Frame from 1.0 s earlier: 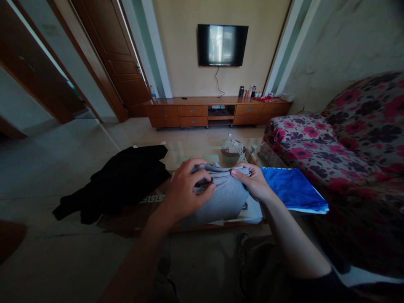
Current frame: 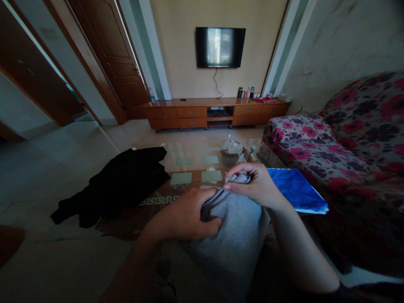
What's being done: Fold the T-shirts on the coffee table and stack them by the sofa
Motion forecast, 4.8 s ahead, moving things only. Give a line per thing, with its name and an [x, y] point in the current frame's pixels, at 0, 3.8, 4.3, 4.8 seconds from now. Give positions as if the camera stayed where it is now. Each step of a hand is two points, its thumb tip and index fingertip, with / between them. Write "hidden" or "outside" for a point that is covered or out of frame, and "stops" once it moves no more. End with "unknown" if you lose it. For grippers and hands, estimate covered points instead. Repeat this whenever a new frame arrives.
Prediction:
light gray T-shirt: [232, 231] [289, 186] [297, 192] [297, 192]
left hand: [217, 219]/[220, 208] [188, 184]/[188, 172] [156, 185]/[156, 184] [142, 188]/[137, 188]
right hand: [225, 189]/[227, 179] [297, 190]/[309, 185] [257, 188]/[264, 178] [215, 201]/[218, 194]

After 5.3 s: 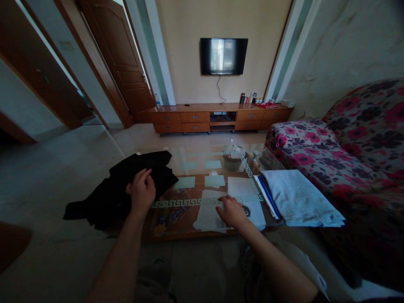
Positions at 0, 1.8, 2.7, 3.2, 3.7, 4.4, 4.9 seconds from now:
black T-shirt with patterned chest and pocket: [125, 192] [215, 208] [215, 207] [219, 209] [214, 206] [218, 205] [214, 205]
left hand: [150, 178]/[153, 170] [185, 187]/[189, 182] [205, 193]/[207, 187] [213, 198]/[216, 193] [190, 187]/[188, 184] [211, 201]/[212, 197] [194, 210]/[194, 201]
right hand: [218, 208]/[220, 201] [243, 186]/[230, 191] [233, 200]/[233, 177] [228, 195]/[229, 190] [239, 187]/[237, 185] [239, 187]/[239, 194] [240, 187]/[241, 189]

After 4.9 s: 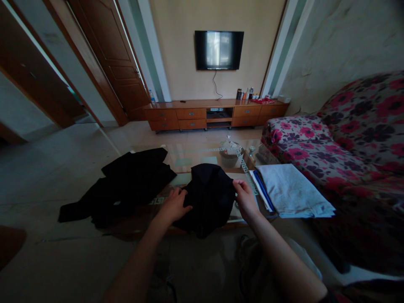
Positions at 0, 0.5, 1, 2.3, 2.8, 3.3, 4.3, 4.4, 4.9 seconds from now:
black T-shirt with patterned chest and pocket: [207, 199] [206, 200] [204, 204] [216, 207] [217, 207] [207, 207] [209, 230] [209, 230] [218, 217]
left hand: [189, 205]/[189, 196] [191, 216]/[195, 203] [189, 178]/[195, 185] [195, 206]/[194, 193] [188, 207]/[185, 200] [188, 181]/[188, 178] [213, 212]/[214, 217] [212, 212]/[214, 215] [196, 211]/[204, 203]

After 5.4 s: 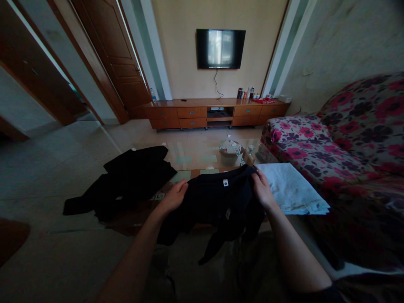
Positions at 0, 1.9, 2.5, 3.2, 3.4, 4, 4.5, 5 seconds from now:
black T-shirt with patterned chest and pocket: [215, 206] [193, 211] [210, 186] [207, 195] [206, 194] [207, 197] [206, 191] [202, 195]
left hand: [189, 185]/[192, 187] outside/[1, 130] [145, 139]/[146, 139] [174, 160]/[172, 158] [181, 162]/[180, 160] [194, 163]/[191, 157] [188, 162]/[187, 161] [155, 176]/[142, 175]
right hand: [251, 173]/[250, 176] [399, 113]/[370, 118] [272, 131]/[271, 136] [240, 154]/[244, 155] [233, 160]/[236, 158] [221, 158]/[223, 153] [222, 160]/[224, 159] [225, 179]/[227, 175]

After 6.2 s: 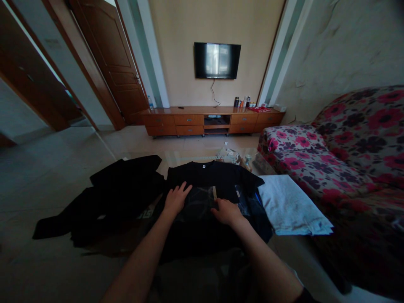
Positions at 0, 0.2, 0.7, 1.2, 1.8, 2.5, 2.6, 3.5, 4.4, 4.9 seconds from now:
left hand: [182, 196]/[192, 186] [179, 198]/[183, 190] [163, 201]/[163, 192] [159, 199]/[156, 194] [163, 204]/[167, 191] [173, 205]/[176, 197] [177, 203]/[177, 198] [184, 196]/[185, 195] [160, 202]/[157, 193] [159, 201]/[158, 198]
right hand: [212, 210]/[215, 204] [214, 209]/[216, 205] [213, 215]/[216, 206] [214, 218]/[216, 209] stops

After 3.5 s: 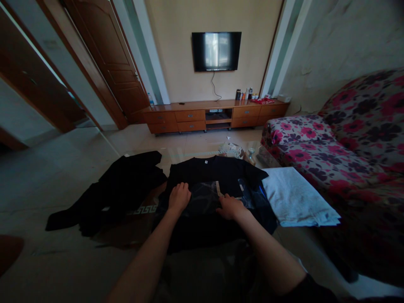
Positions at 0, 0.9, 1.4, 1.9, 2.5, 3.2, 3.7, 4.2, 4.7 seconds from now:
left hand: [188, 191]/[189, 190] [164, 197]/[161, 188] [164, 196]/[163, 193] unknown
right hand: [217, 212]/[219, 202] [218, 212]/[220, 203] [219, 212]/[220, 204] [219, 212]/[220, 204] [218, 212]/[220, 204] [219, 212]/[220, 204] [217, 209]/[218, 202] [193, 183]/[197, 180] [195, 179]/[196, 176]

